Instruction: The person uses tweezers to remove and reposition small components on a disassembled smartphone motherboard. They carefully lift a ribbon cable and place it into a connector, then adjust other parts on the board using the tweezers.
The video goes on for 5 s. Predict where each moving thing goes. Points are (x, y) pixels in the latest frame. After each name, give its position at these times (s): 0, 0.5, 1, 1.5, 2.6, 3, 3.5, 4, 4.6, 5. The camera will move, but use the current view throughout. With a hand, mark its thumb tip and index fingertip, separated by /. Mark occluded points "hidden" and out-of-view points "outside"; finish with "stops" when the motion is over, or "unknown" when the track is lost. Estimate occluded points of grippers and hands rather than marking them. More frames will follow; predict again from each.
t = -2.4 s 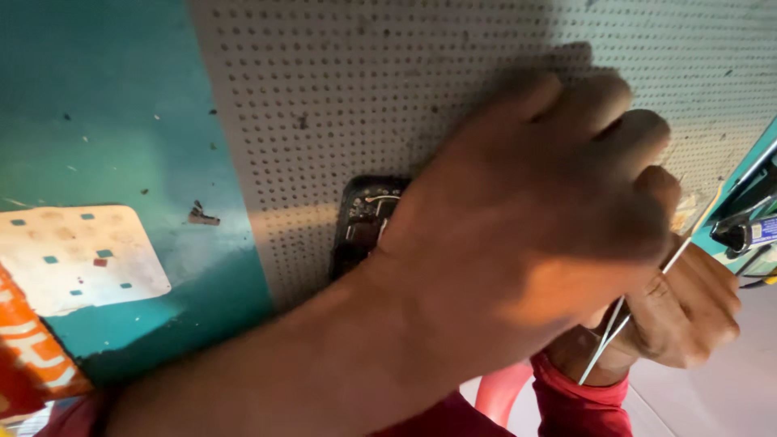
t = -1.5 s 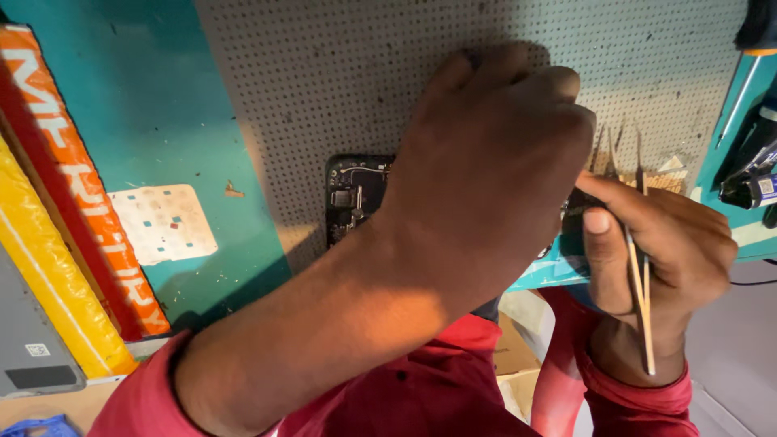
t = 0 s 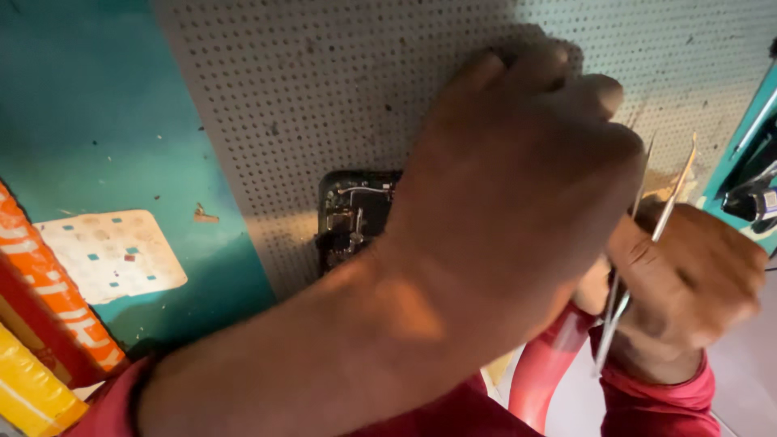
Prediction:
metal tweezers: (637, 252) (699, 287) (660, 317) (643, 306) (641, 314) (637, 316) (637, 315) (692, 285) (674, 203) (687, 188)
left hand: (568, 227)/(582, 201) (613, 208)/(596, 195) (626, 227)/(595, 212) (617, 219)/(585, 206) (620, 206)/(594, 202) (612, 218)/(592, 210) (603, 201)/(588, 197) (598, 209)/(597, 203) (611, 204)/(607, 199) (606, 227)/(582, 216)
right hand: (599, 243)/(625, 204) (676, 262)/(682, 223) (633, 284)/(648, 251) (620, 267)/(631, 241) (614, 278)/(621, 252) (608, 276)/(614, 249) (614, 278)/(620, 248) (673, 246)/(707, 225) (621, 264)/(638, 232) (600, 269)/(597, 244)

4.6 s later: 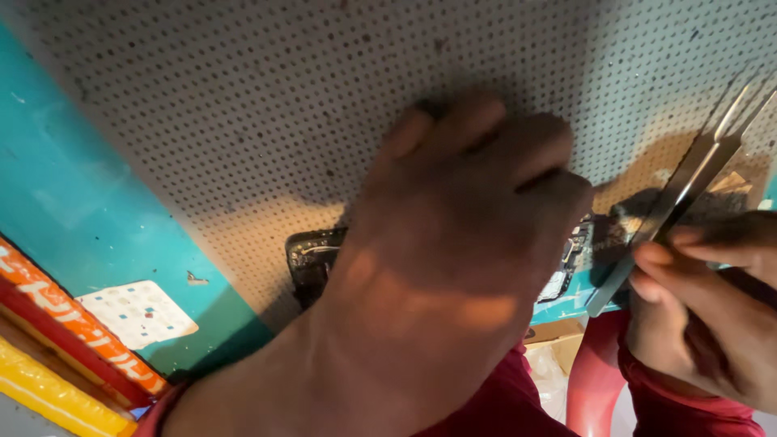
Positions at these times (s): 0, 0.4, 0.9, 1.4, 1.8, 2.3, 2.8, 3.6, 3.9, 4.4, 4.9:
metal tweezers: (682, 194) (681, 177) (681, 173) (679, 176) (680, 178) (668, 170) (656, 173) (680, 191) (723, 178) (758, 164) outside
left hand: (547, 239)/(542, 234) (544, 263)/(517, 253) (535, 263)/(497, 257) (523, 260)/(488, 264) (522, 255)/(484, 269) (511, 241)/(480, 264) (513, 247)/(482, 257) (519, 264)/(522, 252) (549, 250)/(541, 260) (571, 242)/(559, 246) (580, 235)/(546, 232)
right hand: (624, 264)/(637, 232) (595, 274)/(582, 252) (596, 262)/(584, 245) (582, 275)/(593, 247) (600, 263)/(590, 241) (590, 291)/(577, 247) (572, 257)/(570, 236) (621, 246)/(689, 231) (692, 226)/(740, 211) (747, 212)/(751, 190) (574, 226)/(583, 194)

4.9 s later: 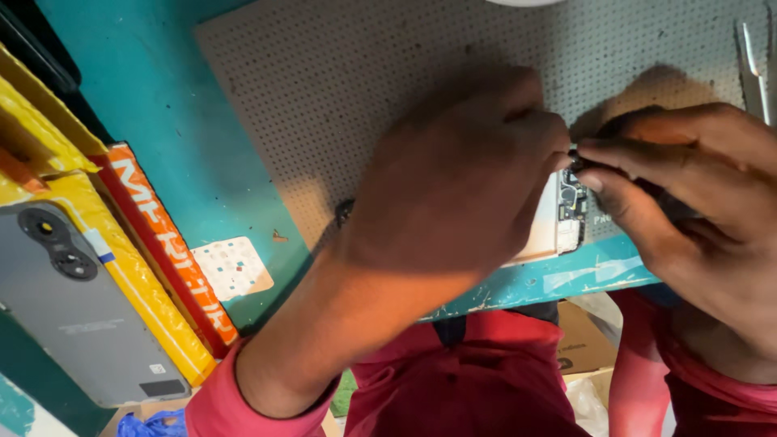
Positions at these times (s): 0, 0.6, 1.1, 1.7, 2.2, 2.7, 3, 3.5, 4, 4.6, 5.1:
left hand: (566, 158)/(539, 159) (530, 140)/(524, 135) (485, 174)/(486, 161) (500, 186)/(467, 184) (515, 173)/(483, 176) (505, 173)/(481, 190) (520, 173)/(508, 172) (535, 182)/(524, 174) (545, 189)/(530, 163) (533, 170)/(513, 161) (528, 153)/(511, 152)
right hand: (588, 181)/(590, 148) (582, 176)/(590, 146) (599, 175)/(613, 154) (593, 175)/(597, 144) (580, 178)/(587, 156) (574, 185)/(588, 149) (562, 195)/(586, 160) (565, 206)/(565, 189) (582, 202)/(595, 169) (552, 204)/(558, 183) (565, 203)/(588, 187)

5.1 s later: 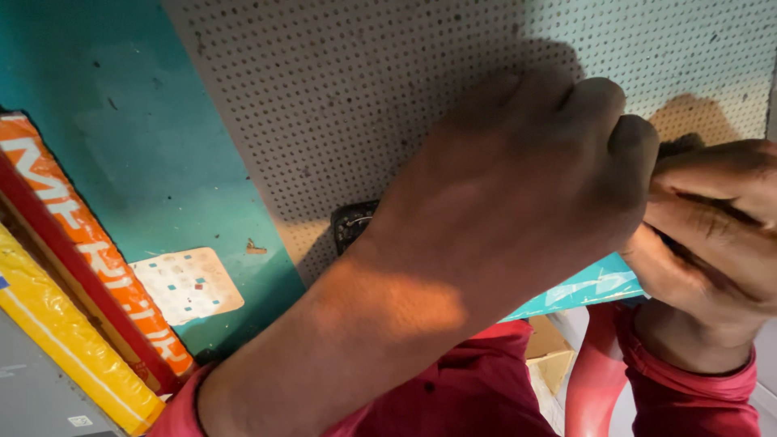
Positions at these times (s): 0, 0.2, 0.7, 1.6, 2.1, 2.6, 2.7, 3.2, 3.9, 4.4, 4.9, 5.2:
left hand: (595, 164)/(583, 164) (594, 174)/(581, 177) (608, 172)/(599, 157) (591, 193)/(588, 179) (581, 191)/(576, 188) (588, 190)/(584, 173) (589, 192)/(578, 172) (577, 180)/(559, 187) (571, 176)/(557, 178) (571, 171)/(549, 163) (571, 165)/(556, 163) (574, 169)/(562, 161)
right hand: (592, 211)/(627, 197) (613, 197)/(627, 183) (608, 201)/(614, 193) (604, 200)/(611, 190) (608, 212)/(613, 201) (610, 213)/(616, 195) (606, 214)/(613, 194) (604, 239)/(615, 180) (592, 204)/(604, 190) (587, 204)/(597, 187) (585, 205)/(598, 188) (578, 210)/(589, 197)

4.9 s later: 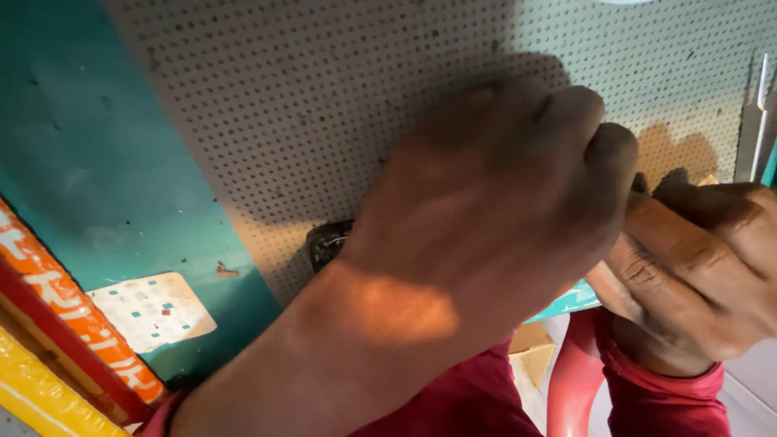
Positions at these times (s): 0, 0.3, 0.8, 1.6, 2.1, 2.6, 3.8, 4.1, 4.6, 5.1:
left hand: (578, 192)/(566, 190) (580, 195)/(571, 188) (589, 209)/(576, 185) (576, 204)/(557, 186) (566, 187)/(545, 176) (563, 181)/(538, 174) (573, 182)/(531, 187) (567, 185)/(531, 184) (563, 180)/(525, 191) (560, 187)/(525, 191)
right hand: (575, 223)/(590, 208) (569, 229)/(582, 218) (601, 225)/(610, 205) (579, 222)/(601, 198) (560, 228)/(589, 191) (563, 232)/(595, 194) (589, 223)/(602, 192) (606, 236)/(607, 207) (590, 222)/(604, 194) (589, 219)/(599, 191)

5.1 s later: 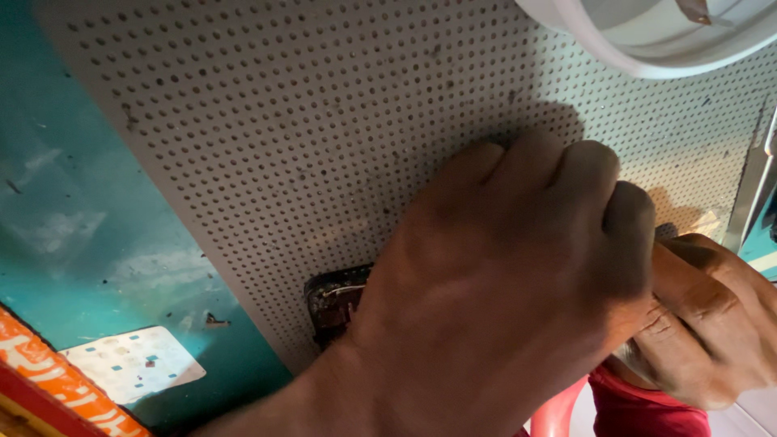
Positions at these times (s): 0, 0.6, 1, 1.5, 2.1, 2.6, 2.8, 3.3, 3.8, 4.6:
left hand: (597, 255)/(562, 256) (596, 252)/(565, 258) (597, 252)/(564, 256) (600, 262)/(578, 267) (601, 289)/(605, 263) (593, 302)/(587, 290) (616, 292)/(604, 289) (638, 286)/(609, 287) (613, 250)/(591, 236) (654, 271)/(653, 269)
right hand: (593, 266)/(608, 243) (600, 284)/(611, 261) (597, 300)/(610, 272) (600, 283)/(615, 296) (621, 294)/(634, 282) (613, 266)/(625, 259) (612, 265)/(630, 258) (598, 288)/(616, 276) (588, 297)/(598, 263) (652, 271)/(681, 250)

